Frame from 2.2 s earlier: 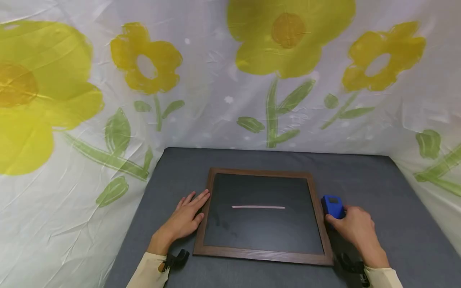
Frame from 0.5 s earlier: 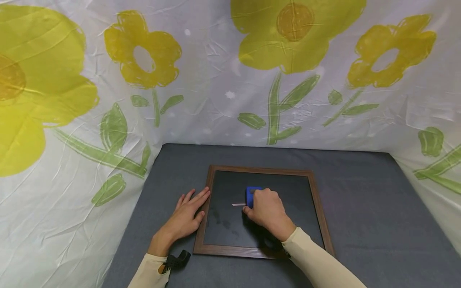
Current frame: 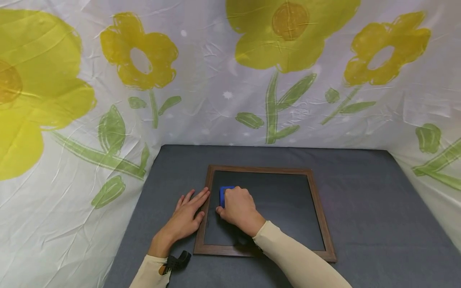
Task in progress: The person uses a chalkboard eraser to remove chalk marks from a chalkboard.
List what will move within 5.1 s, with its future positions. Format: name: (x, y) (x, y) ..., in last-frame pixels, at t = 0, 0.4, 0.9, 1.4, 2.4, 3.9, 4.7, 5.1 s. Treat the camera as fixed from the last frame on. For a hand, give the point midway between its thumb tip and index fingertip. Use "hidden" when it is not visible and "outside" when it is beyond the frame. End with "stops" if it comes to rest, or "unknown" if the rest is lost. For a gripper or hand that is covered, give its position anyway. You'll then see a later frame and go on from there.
blue chalkboard eraser: (225, 197) (216, 196) (220, 197) (236, 196) (295, 197) (292, 198) (250, 197) (232, 198)
right hand: (219, 203) (210, 204) (215, 206) (230, 205) (289, 204) (286, 204) (242, 204) (225, 207)

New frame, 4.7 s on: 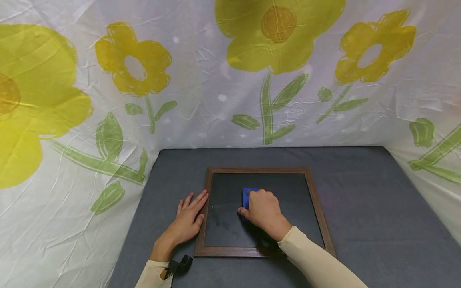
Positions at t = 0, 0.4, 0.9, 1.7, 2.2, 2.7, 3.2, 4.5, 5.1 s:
blue chalkboard eraser: (248, 198) (230, 199) (215, 200) (216, 200) (232, 199) (256, 198) (283, 197) (302, 199) (278, 198)
right hand: (241, 204) (224, 208) (208, 208) (211, 210) (227, 208) (251, 206) (277, 204) (297, 205) (271, 203)

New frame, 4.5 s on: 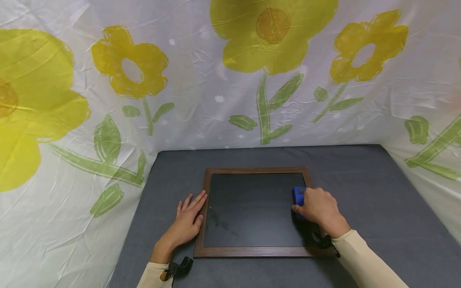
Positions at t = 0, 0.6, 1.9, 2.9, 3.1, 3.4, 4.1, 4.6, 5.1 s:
blue chalkboard eraser: (300, 198) (276, 197) (222, 202) (213, 202) (214, 203) (220, 202) (244, 201) (270, 199) (292, 198)
right hand: (295, 204) (269, 203) (215, 213) (207, 211) (209, 213) (214, 213) (238, 209) (264, 205) (285, 204)

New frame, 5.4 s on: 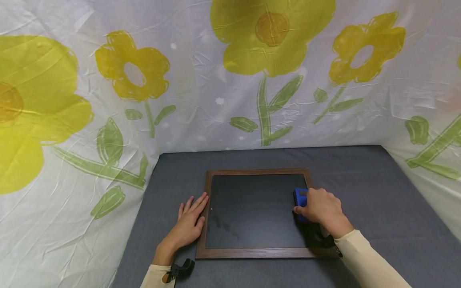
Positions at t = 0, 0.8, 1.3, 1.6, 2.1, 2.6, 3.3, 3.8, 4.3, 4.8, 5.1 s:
blue chalkboard eraser: (303, 199) (302, 200) (285, 199) (269, 200) (249, 201) (231, 202) (215, 203) (213, 204) (215, 204) (229, 203) (240, 202)
right hand: (297, 206) (296, 205) (278, 205) (262, 207) (242, 210) (224, 212) (208, 213) (206, 212) (209, 212) (223, 210) (234, 208)

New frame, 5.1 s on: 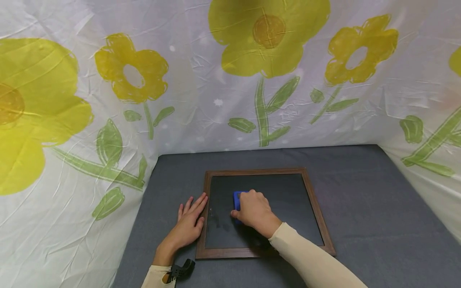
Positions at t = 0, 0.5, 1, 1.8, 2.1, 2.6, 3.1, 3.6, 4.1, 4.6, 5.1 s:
blue chalkboard eraser: (239, 202) (261, 199) (285, 198) (301, 198) (300, 198) (281, 199) (253, 200) (232, 203) (220, 204) (220, 204) (223, 203)
right hand: (233, 208) (254, 204) (279, 202) (297, 203) (295, 203) (273, 204) (246, 208) (226, 212) (214, 214) (214, 214) (218, 212)

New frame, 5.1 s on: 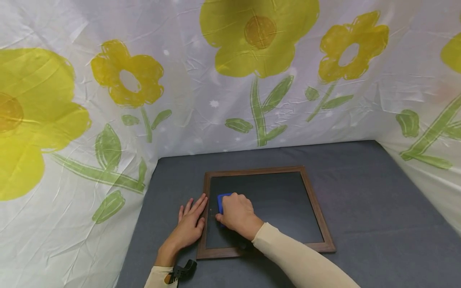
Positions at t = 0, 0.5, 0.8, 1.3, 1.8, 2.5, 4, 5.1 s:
blue chalkboard eraser: (223, 203) (242, 199) (255, 197) (277, 195) (294, 194) (299, 195) (245, 198) (218, 203)
right hand: (218, 212) (236, 205) (249, 203) (271, 200) (289, 200) (295, 201) (240, 206) (216, 204)

